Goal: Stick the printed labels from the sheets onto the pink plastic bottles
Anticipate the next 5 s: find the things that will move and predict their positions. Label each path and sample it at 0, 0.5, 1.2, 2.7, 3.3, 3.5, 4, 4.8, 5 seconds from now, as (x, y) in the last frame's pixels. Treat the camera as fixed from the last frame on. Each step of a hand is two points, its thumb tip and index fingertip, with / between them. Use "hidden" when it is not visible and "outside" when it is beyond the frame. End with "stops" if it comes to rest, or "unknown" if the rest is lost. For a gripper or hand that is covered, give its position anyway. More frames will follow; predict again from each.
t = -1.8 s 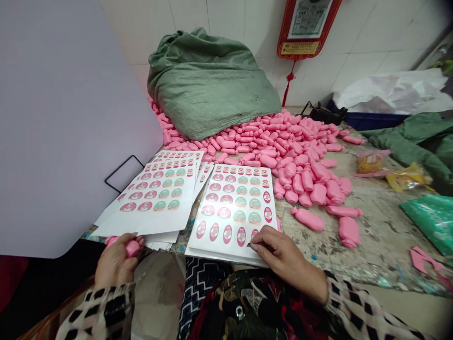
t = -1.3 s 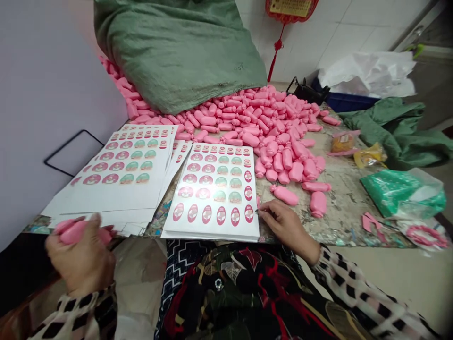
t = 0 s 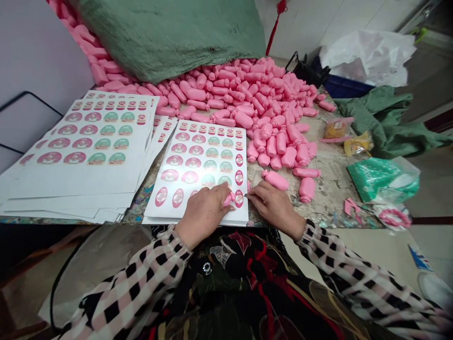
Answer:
pink plastic bottle: (226, 199) (227, 200) (227, 201) (228, 202) (228, 201) (224, 199) (212, 205) (216, 208) (217, 209)
oval pink label: (239, 198) (239, 198) (239, 198) (239, 199) (243, 198) (246, 195) (219, 206) (219, 211) (221, 207)
left hand: (231, 206)/(230, 192) (231, 206)/(230, 192) (232, 206)/(231, 193) (235, 210)/(234, 190) (235, 211)/(235, 189) (235, 203)/(233, 187) (204, 179)/(218, 185) (224, 193)/(231, 189) (233, 217)/(231, 195)
right hand: (250, 196)/(248, 197) (251, 196)/(249, 196) (250, 197)/(250, 199) (243, 194)/(249, 197) (252, 195)/(254, 198) (256, 190)/(258, 193) (228, 199)/(233, 202) (227, 200)/(232, 203) (229, 205)/(232, 205)

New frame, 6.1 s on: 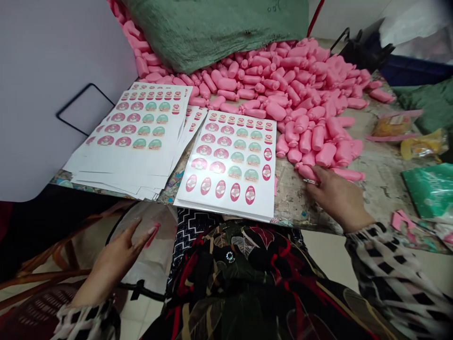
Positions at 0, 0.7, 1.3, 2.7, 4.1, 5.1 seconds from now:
pink plastic bottle: (307, 173) (219, 203) (246, 222) (246, 221) (226, 212) (235, 223)
oval pink label: (250, 195) (250, 195) (250, 195) (250, 195) (230, 212) (239, 220)
left hand: (157, 227)/(150, 222) (235, 206)/(233, 199) (241, 222)/(253, 207) (241, 223)/(260, 204) (217, 184)/(239, 186) (256, 233)/(251, 203)
right hand: (310, 183)/(312, 171) (267, 193)/(262, 192) (263, 192)/(262, 193) (256, 191)/(260, 195) (239, 208)/(244, 209) (238, 210)/(247, 198)

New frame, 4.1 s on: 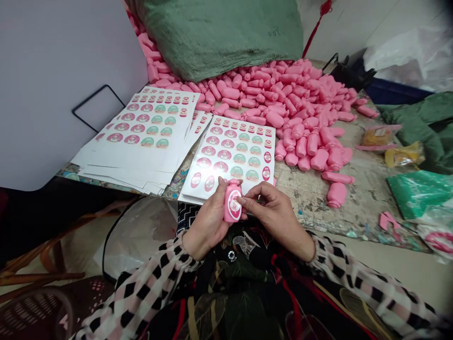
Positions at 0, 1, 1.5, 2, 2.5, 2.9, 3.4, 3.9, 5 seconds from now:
pink plastic bottle: (232, 201) (239, 212) (162, 220) hidden hidden hidden hidden hidden hidden
pink plastic bottle: (337, 195) (337, 195) (340, 187) (310, 188) (227, 210) (236, 213) (237, 213) (239, 214) (218, 211)
oval pink label: (234, 204) (242, 212) hidden hidden hidden hidden hidden hidden hidden
oval pink label: (237, 189) (237, 189) (237, 189) (237, 189) (237, 189) (237, 189) (237, 189) (237, 189) (250, 179)
left hand: (224, 178)/(242, 182) (259, 222)/(253, 197) (178, 221)/(171, 216) (200, 214)/(202, 201) (234, 215)/(238, 209) (235, 216)/(242, 201) (233, 217)/(244, 201) (235, 218)/(247, 198) (231, 214)/(229, 191)
right hand: (244, 199)/(247, 202) (242, 202)/(250, 193) (329, 189)/(340, 185) (317, 193)/(322, 190) (256, 190)/(252, 189) (249, 185)/(249, 186) (248, 188)/(248, 190) (246, 190)/(245, 194) (257, 181)/(262, 184)

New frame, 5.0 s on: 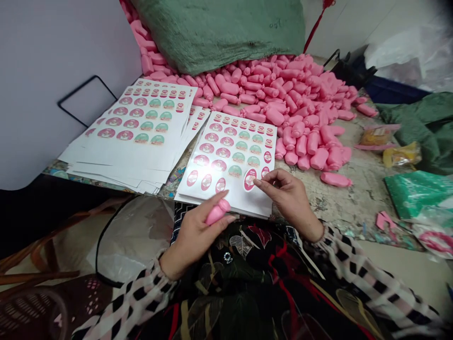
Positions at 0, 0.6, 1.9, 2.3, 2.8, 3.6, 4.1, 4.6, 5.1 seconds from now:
pink plastic bottle: (217, 212) (223, 203) (149, 219) hidden hidden hidden hidden hidden hidden
pink plastic bottle: (335, 179) (335, 179) (335, 179) (331, 179) (256, 209) (218, 213) stops
oval pink label: (250, 179) (227, 200) hidden hidden hidden hidden hidden hidden hidden
left hand: (231, 215)/(229, 191) (217, 178)/(237, 180) (162, 217)/(160, 225) (172, 219)/(173, 208) (239, 225)/(241, 190) (219, 215)/(226, 198) (219, 216)/(229, 196) (222, 214)/(232, 193) (223, 214)/(233, 192)
right hand: (257, 181)/(263, 185) (236, 201)/(241, 204) (331, 183)/(328, 179) (339, 191)/(333, 183) (276, 219)/(269, 210) (234, 180)/(234, 181) (233, 182)/(233, 184) (230, 186)/(229, 190) (224, 180)/(230, 183)

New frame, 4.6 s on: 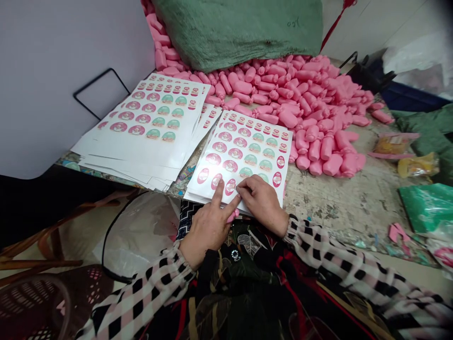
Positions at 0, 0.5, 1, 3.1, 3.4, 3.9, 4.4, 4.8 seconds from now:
pink plastic bottle: (233, 215) (232, 217) (205, 215) hidden hidden hidden hidden hidden
pink plastic bottle: hidden hidden hidden hidden hidden (279, 165) (246, 202) (258, 202)
oval pink label: (230, 187) (229, 184) (246, 182) hidden hidden hidden hidden hidden
left hand: (230, 215)/(241, 195) (231, 216)/(242, 193) (213, 201)/(217, 187) (158, 223)/(151, 216) (180, 219)/(176, 210) (213, 200)/(215, 181) (265, 217)/(250, 207) (275, 218)/(268, 209)
right hand: (240, 188)/(239, 191) (235, 181)/(241, 185) (252, 182)/(259, 185) (309, 157)/(313, 149) (298, 153)/(300, 143) (296, 165)/(293, 162) (289, 176)/(281, 179) (287, 176)/(282, 177)

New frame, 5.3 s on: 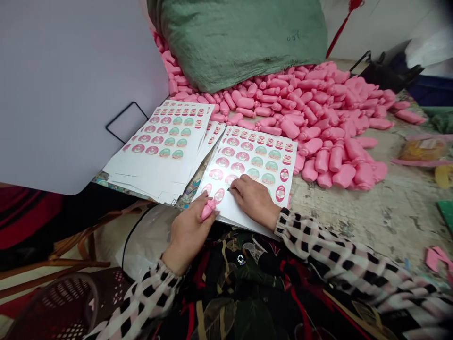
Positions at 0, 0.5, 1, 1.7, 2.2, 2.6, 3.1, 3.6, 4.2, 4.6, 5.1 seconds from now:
pink plastic bottle: (207, 210) (210, 211) (220, 221) (218, 228) (237, 195) (247, 196) (247, 196) (252, 199) (184, 225) hidden hidden
pink plastic bottle: hidden hidden hidden hidden hidden hidden hidden hidden hidden (322, 160) (299, 166)
oval pink label: (219, 195) (219, 195) (219, 196) (225, 183) (244, 194) (249, 198) (249, 199) (253, 198) (182, 229) hidden hidden
small metal peeling tool: (231, 189) (228, 191) hidden hidden hidden hidden hidden (266, 195) (292, 181) hidden hidden
left hand: (215, 211)/(212, 195) (217, 212)/(216, 200) (223, 221)/(227, 204) (221, 229)/(226, 209) (235, 168)/(251, 180) (243, 169)/(261, 180) (245, 169)/(262, 181) (247, 175)/(263, 182) (201, 223)/(195, 210) unknown
right hand: (233, 189)/(233, 190) (230, 191)/(231, 194) (225, 192)/(230, 196) (230, 178)/(239, 183) (255, 190)/(266, 191) (259, 193)/(266, 194) (258, 193)/(262, 193) (248, 201)/(264, 180) (285, 182)/(287, 178) (315, 167)/(324, 163) (306, 170)/(308, 164)

